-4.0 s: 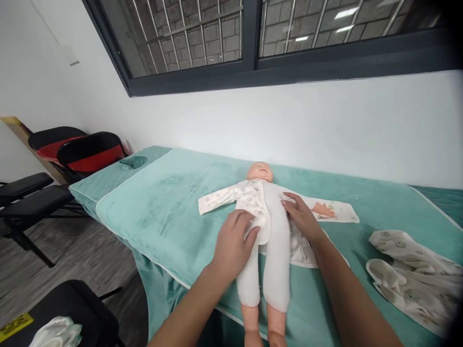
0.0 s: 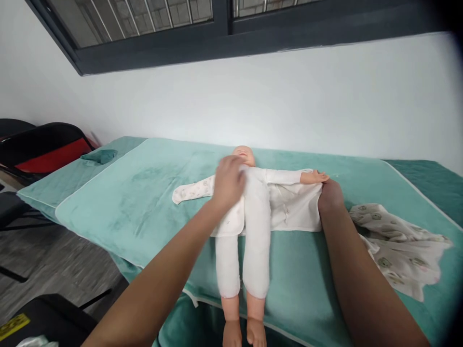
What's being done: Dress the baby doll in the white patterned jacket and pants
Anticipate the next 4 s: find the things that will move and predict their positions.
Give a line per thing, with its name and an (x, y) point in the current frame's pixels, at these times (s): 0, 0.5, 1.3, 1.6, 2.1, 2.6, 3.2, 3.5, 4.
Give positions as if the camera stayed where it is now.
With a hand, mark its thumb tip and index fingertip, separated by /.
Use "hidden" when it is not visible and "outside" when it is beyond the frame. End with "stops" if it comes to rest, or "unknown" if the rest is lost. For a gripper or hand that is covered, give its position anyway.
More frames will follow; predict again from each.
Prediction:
white patterned baby jacket: hidden hidden (279, 198) (276, 196) (236, 200) (252, 203) (244, 200) (244, 200) (241, 203)
left hand: (239, 175)/(244, 164) (274, 176)/(282, 171) (283, 193)/(280, 170) (276, 169)/(279, 168) (248, 169)/(250, 168) (241, 166)/(246, 165) (224, 222)/(225, 211) (212, 246)/(212, 231) (208, 245)/(212, 244)

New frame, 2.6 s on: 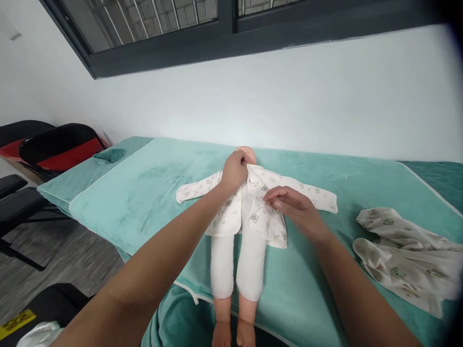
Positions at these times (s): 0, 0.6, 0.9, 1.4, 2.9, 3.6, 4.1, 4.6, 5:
baby doll: (243, 218) (243, 218) (243, 218) (243, 218) (243, 218) (243, 218) (240, 205) (245, 191) (245, 184)
white patterned baby jacket: (253, 202) (244, 199) (244, 199) (242, 202) (242, 201) (246, 199) (245, 188) (248, 174) (248, 169)
left hand: (243, 165)/(248, 164) (224, 220)/(225, 210) (211, 245)/(212, 229) (208, 243)/(212, 242) (172, 194)/(175, 181) (213, 200)/(216, 184) (224, 190)/(220, 170) (224, 179)/(221, 161) (225, 174)/(221, 157)
right hand: (274, 202)/(268, 200) (251, 218)/(248, 222) (256, 233)/(257, 220) (269, 247)/(266, 234) (276, 223)/(277, 238) (269, 197)/(275, 189) (266, 187)/(273, 177) (266, 171)/(271, 164) (267, 168)/(276, 159)

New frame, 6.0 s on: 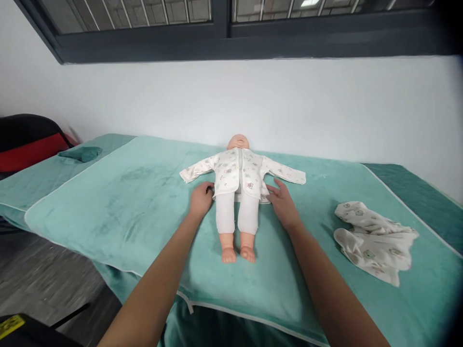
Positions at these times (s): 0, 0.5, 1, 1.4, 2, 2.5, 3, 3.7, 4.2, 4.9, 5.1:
white patterned baby pants: (375, 240) (375, 240) (375, 240) (375, 240) (311, 222) (218, 217) (214, 236) (210, 240) (175, 321) (220, 277) (218, 259)
left hand: (209, 191)/(216, 187) (214, 197)/(217, 197) (211, 199)/(214, 202) (211, 198)/(214, 201) (210, 200)/(210, 209) (200, 212)/(204, 200) (202, 194)/(205, 194) (196, 207)/(196, 206) (172, 199)/(182, 201) (190, 179)/(218, 181) (199, 190)/(225, 190)
right hand: (265, 194)/(272, 179) (263, 199)/(266, 190) (269, 205)/(269, 197) (292, 227)/(288, 220) (320, 221)/(321, 208) (225, 214)/(225, 207) (220, 194)/(187, 193) (205, 221)/(236, 210) unknown

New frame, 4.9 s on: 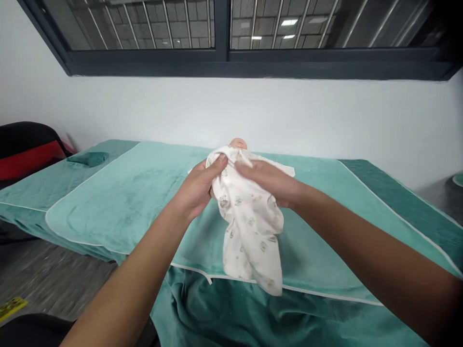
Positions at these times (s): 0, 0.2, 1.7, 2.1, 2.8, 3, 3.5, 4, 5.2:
white patterned baby pants: (247, 217) (242, 213) (252, 245) (254, 244) (251, 211) (250, 201) (244, 203) (243, 199) (248, 199)
left hand: (228, 158)/(238, 163) (229, 167)/(241, 172) (249, 224)/(250, 223) (258, 225)/(253, 221) (250, 192)/(254, 188) (243, 181)/(251, 175) (243, 184)/(238, 183) (244, 177)/(241, 180) (248, 179)/(249, 184)
right hand: (235, 170)/(228, 180) (234, 194)/(227, 199) (259, 223)/(255, 223) (266, 222)/(260, 215) (268, 195)/(264, 189) (268, 188)/(264, 183) (248, 191)/(245, 186) (250, 184)/(247, 182) (248, 186)/(243, 183)

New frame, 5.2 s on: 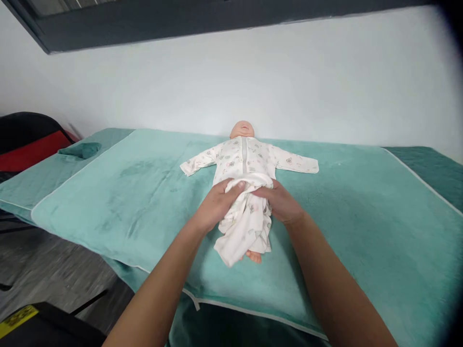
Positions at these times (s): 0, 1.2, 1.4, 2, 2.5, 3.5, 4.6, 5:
white patterned baby jacket: (245, 157) (245, 157) (245, 157) (245, 157) (245, 157) (245, 157) (257, 166) (239, 158)
white patterned baby pants: (245, 217) (242, 236) (243, 249) (240, 251) (244, 247) (238, 218) (238, 221) (240, 225)
left hand: (247, 186)/(249, 190) (236, 217)/(238, 213) (234, 245)/(233, 238) (224, 255)/(224, 257) (225, 246)/(224, 252) (207, 190)/(212, 195) (218, 200)/(217, 196) (216, 212)/(215, 208)

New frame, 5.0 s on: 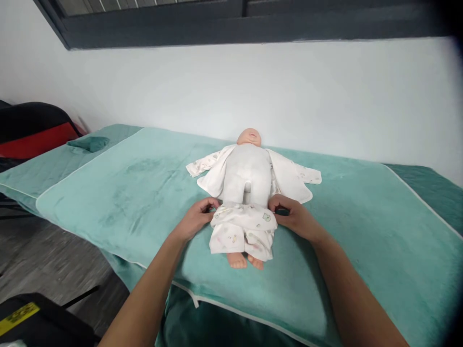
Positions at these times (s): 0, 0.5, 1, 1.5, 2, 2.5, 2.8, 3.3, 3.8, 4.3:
white patterned baby pants: (244, 228) (250, 218) (247, 208) (246, 208) (245, 208) (245, 203) (246, 207) (247, 205) stops
left hand: (221, 214)/(220, 210) (225, 192)/(223, 195) (227, 175)/(224, 177) (230, 183)/(230, 176) (238, 175)/(234, 170) (226, 162)/(222, 163) (229, 165)/(226, 174) (232, 182)/(236, 172) stops
right hand: (270, 211)/(275, 213) (279, 195)/(280, 197) (272, 167)/(276, 175) (272, 197)/(271, 189) (271, 185)/(273, 186) (264, 160)/(267, 164) (268, 167)/(269, 171) (270, 180)/(272, 182) (273, 174)/(267, 177) (268, 188)/(263, 185)

